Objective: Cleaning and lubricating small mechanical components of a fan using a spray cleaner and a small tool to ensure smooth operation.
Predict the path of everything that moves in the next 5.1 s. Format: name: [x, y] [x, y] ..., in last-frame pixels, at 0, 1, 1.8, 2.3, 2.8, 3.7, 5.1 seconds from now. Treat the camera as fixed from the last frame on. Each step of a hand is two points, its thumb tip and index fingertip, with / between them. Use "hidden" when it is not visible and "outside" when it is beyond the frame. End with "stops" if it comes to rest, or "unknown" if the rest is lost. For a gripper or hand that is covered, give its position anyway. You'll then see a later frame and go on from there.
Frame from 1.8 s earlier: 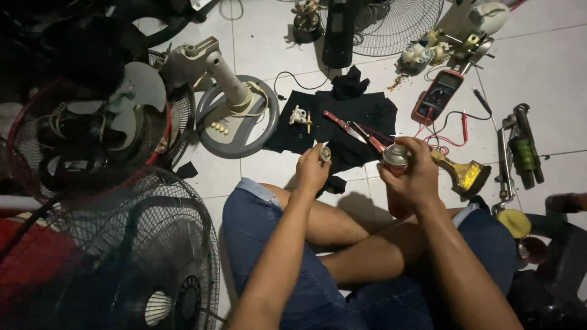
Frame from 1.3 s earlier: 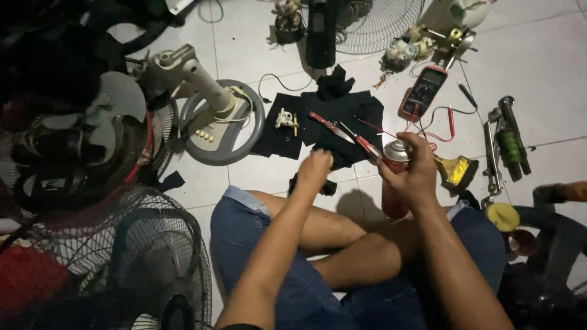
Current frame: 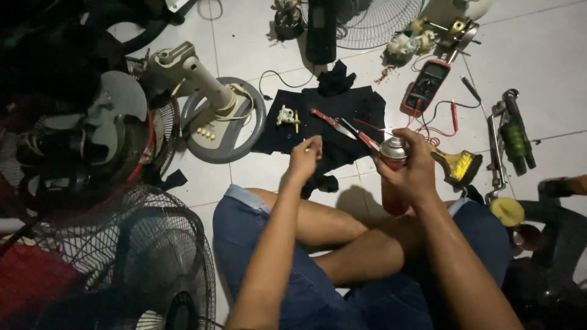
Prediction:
red aerosol spray can: [394, 170] [376, 171] [365, 175] stops
left hand: [317, 145]/[319, 142] [293, 138]/[315, 137] [300, 139]/[317, 139] stops
right hand: [374, 161]/[394, 132] [359, 181]/[371, 152] [351, 183]/[359, 158] stops

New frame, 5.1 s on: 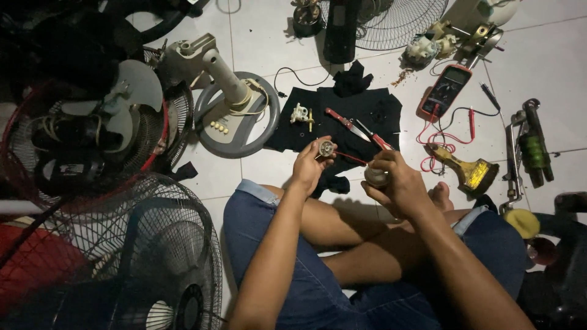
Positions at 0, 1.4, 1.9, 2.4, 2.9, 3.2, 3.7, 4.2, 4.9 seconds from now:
red aerosol spray can: [378, 178] [430, 155] stops
small round plastic gear: [327, 148] [323, 154] [319, 156] [314, 154] [325, 158] [335, 162] [338, 160] [342, 158] [339, 155]
small black cloth scrap: [338, 184] [338, 184] [338, 184] [338, 184] [335, 177] [343, 174] [343, 173] [345, 171] [343, 160]
left hand: [315, 142]/[327, 136] [312, 151]/[321, 144] [312, 158]/[315, 146] [306, 150]/[313, 144] [318, 152]/[327, 147] [328, 154]/[338, 150] [338, 160]/[338, 152] [346, 164]/[344, 150] [330, 153]/[338, 149]
right hand: [364, 184]/[373, 164] [425, 145]/[458, 129] [422, 150]/[448, 141] [377, 167]/[384, 151] [343, 176]/[346, 176] [348, 162]/[351, 155] [345, 166]/[347, 154] [351, 163]/[352, 154] [347, 167]/[342, 163]

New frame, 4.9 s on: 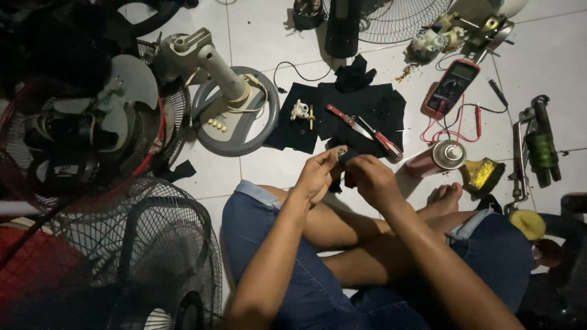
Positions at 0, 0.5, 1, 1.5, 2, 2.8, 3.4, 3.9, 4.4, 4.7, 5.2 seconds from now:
small round plastic gear: [342, 153] [344, 158] [347, 159] [341, 156] [343, 158] [350, 165] [346, 163] [347, 165] [341, 158] [341, 160] [344, 163]
small black cloth scrap: [347, 161] [355, 163] [354, 174] [355, 173] [356, 165] [359, 180] [353, 177] [359, 177] [361, 157] [359, 168] [355, 166]
left hand: [333, 151]/[341, 147] [344, 160]/[347, 146] [355, 169]/[350, 147] [342, 164]/[339, 144] [344, 169]/[342, 146] [353, 170]/[356, 156] [350, 171]/[350, 151] [351, 176]/[352, 155] [342, 164]/[347, 146] [331, 156]/[349, 149] [343, 166]/[353, 155]
right hand: [350, 167]/[346, 163] [352, 160]/[351, 155] [360, 161]/[354, 163] [360, 162]/[355, 156] [357, 160]/[359, 151] [356, 164]/[352, 161] [354, 166]/[353, 163] [354, 168]/[372, 159] [375, 149]/[391, 152] [361, 157]/[379, 153] [352, 164]/[367, 165]

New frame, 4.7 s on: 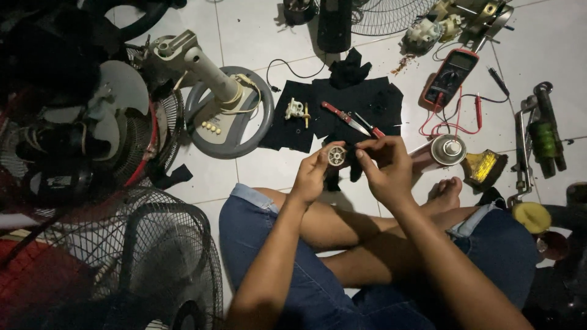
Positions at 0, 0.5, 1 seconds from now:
left hand: [327, 153]/[345, 145] [339, 162]/[349, 150] [319, 154]/[344, 152]
right hand: [357, 153]/[375, 148] [348, 160]/[363, 160] [374, 158]/[386, 150]

